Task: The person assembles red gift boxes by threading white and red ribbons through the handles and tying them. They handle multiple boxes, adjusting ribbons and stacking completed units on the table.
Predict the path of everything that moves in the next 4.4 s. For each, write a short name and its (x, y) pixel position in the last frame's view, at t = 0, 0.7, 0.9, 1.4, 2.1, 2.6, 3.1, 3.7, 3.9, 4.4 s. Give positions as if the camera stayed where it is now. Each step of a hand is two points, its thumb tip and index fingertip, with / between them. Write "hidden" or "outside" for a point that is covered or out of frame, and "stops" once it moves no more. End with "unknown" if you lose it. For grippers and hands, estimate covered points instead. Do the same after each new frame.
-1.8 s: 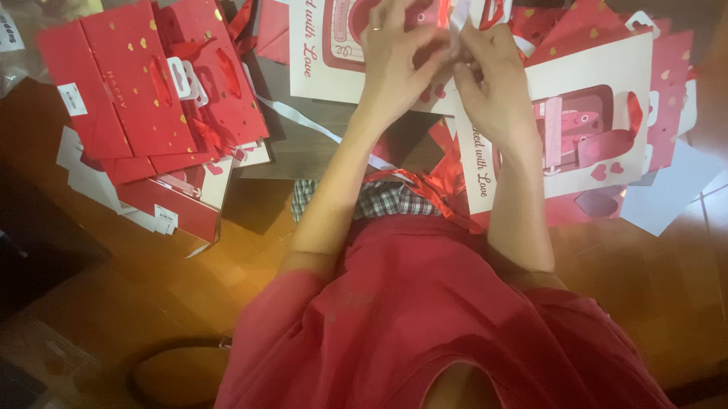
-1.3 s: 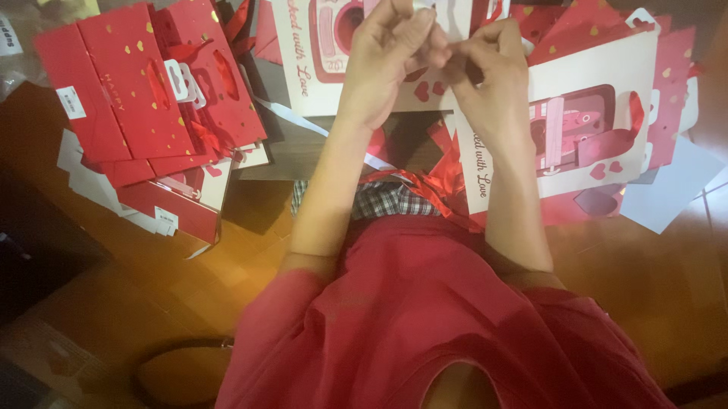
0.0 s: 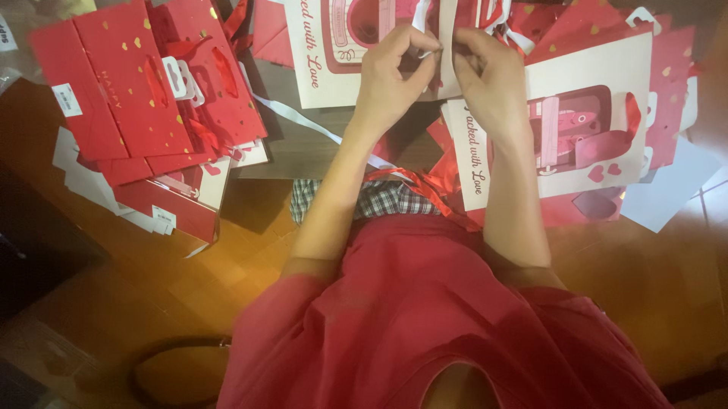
white "Packed with Love" gift bag: (366, 43) (367, 43) (367, 43) (370, 45) (372, 48) (371, 49) (375, 51) (381, 49) (385, 50) (385, 38)
white ribbon: (422, 20) (423, 18) (425, 18) (421, 27) (422, 51) (416, 52) (413, 38) (414, 47) (416, 34) (465, 102)
left hand: (434, 55)/(431, 46) (435, 53)/(437, 43) (437, 54)/(437, 46) (422, 39)/(416, 22) outside outside (433, 23)/(424, 18) (416, 14)/outside (425, 31)/(413, 10) (451, 140)/(465, 126)
right hand: (457, 57)/(451, 33) (460, 53)/(464, 37) (461, 49)/(467, 35) (475, 36)/(468, 36) (466, 36)/(465, 1) (450, 31)/outside (466, 15)/outside (497, 4)/outside (479, 6)/(483, 0) (476, 9)/outside

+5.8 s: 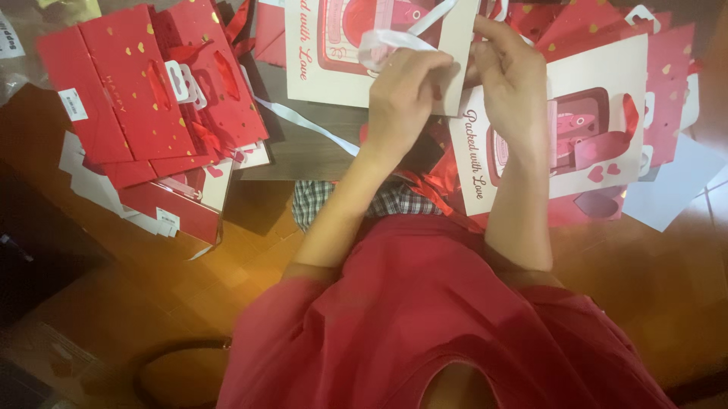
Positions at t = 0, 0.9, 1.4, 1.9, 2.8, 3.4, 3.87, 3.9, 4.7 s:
white "Packed with Love" gift bag: (375, 48) (366, 48) (365, 37) (362, 36) (358, 28) (538, 91) (595, 119) (596, 118) (601, 175)
white ribbon: (396, 39) (386, 30) (447, 56) (499, 53) (419, 49) (584, 100) (676, 128) (679, 129) (667, 199)
left hand: (429, 74)/(445, 55) (454, 99)/(445, 29) (427, 79)/(429, 28) (425, 72)/(432, 30) (393, 51)/(401, 17) (544, 152)/(564, 115) (575, 150)/(630, 57) (569, 145)/(624, 46) (567, 34)/outside
right hand: (481, 46)/(469, 21) (465, 65)/(458, 43) (506, 59)/(498, 47) (609, 57)/(623, 26) (520, 40)/(509, 24) (622, 99)/(658, 31) (674, 109)/outside (668, 110)/(726, 58) (613, 70)/(625, 48)

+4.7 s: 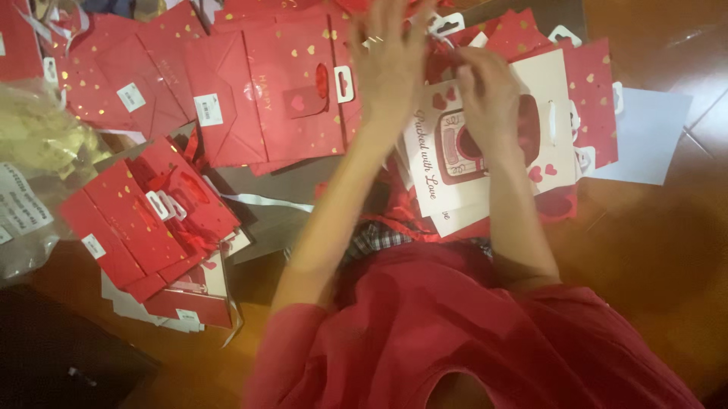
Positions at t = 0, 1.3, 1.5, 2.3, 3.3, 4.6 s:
red Valentine's gift bag: (273, 91) (310, 97) (309, 99) (308, 105) (312, 102) (321, 102)
red ribbon: (322, 80) (345, 66) (333, 81) (321, 85) (321, 89) (332, 89)
left hand: (421, 55)/(421, 11) (347, 80)/(339, 82) (334, 90)/(327, 86) (329, 87)/(327, 91) (348, 82)/(336, 67) (347, 86)/(343, 74)
right hand: (463, 67)/(463, 49) (363, 59)/(357, 65) (363, 68)/(388, 15) (374, 70)/(368, 37) (372, 64)/(366, 34) (378, 70)/(388, 71)

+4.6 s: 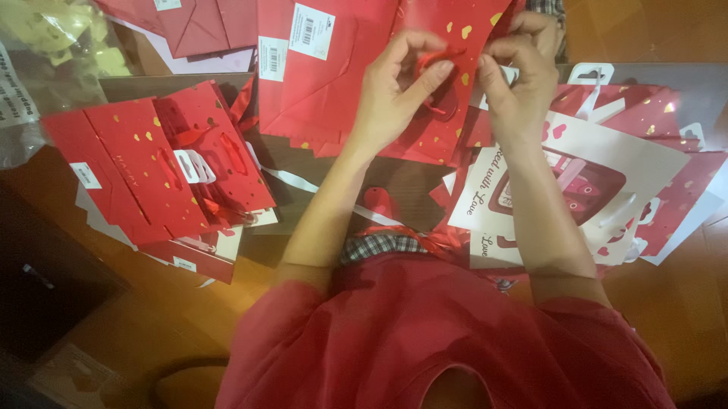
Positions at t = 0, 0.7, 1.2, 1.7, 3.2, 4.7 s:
red Valentine's gift bag: (381, 70) (383, 78) (379, 88) (382, 86) (383, 82) (369, 77)
red ribbon: (438, 66) (440, 68) (444, 101) (439, 89) (439, 104) (408, 79)
left hand: (446, 66)/(443, 51) (456, 76)/(460, 44) (431, 114)/(440, 95) (428, 85)/(426, 81) (444, 104)/(435, 100) (428, 85)/(420, 73)
right hand: (476, 58)/(485, 61) (484, 64)/(484, 56) (477, 66)/(490, 79) (471, 79)/(482, 63) (498, 67)/(495, 62) (451, 93)/(458, 91)

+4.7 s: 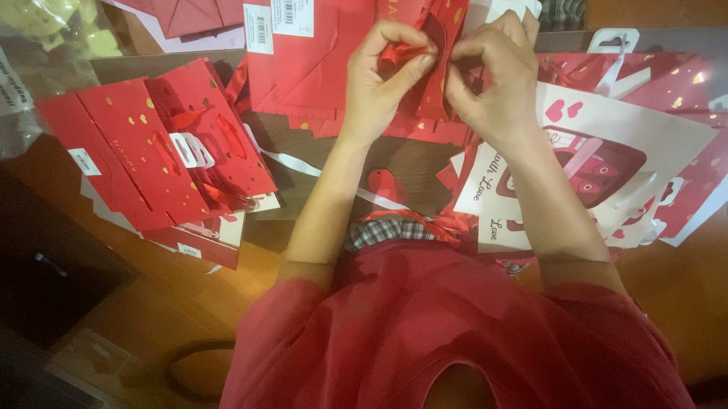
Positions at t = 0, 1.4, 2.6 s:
red Valentine's gift bag: (364, 51) (379, 59) (371, 64)
left hand: (429, 58)/(420, 44) (415, 48)/(413, 11) (415, 53)/(426, 29)
right hand: (454, 66)/(461, 64) (485, 47)/(496, 49) (510, 42)/(492, 34)

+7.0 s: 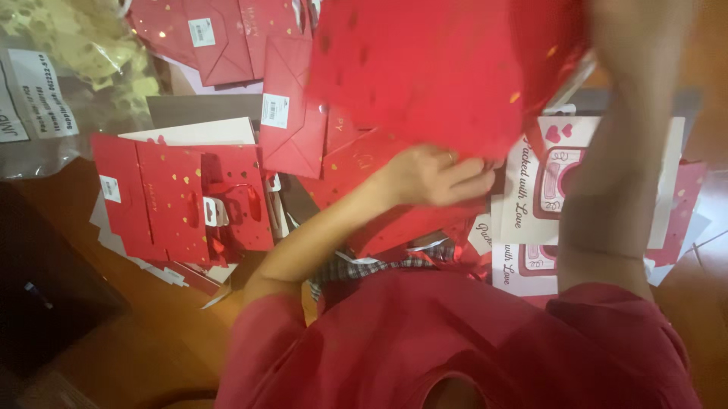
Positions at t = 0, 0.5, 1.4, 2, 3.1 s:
red Valentine's gift bag: hidden (405, 122) (426, 195) stops
red Valentine's gift bag: (398, 210) (427, 228) (493, 250) (387, 119) (370, 127)
left hand: (472, 179)/(481, 175) (494, 270)/(511, 286) (426, 278)/(417, 281) (458, 89)/(459, 79) (483, 152)/(476, 100)

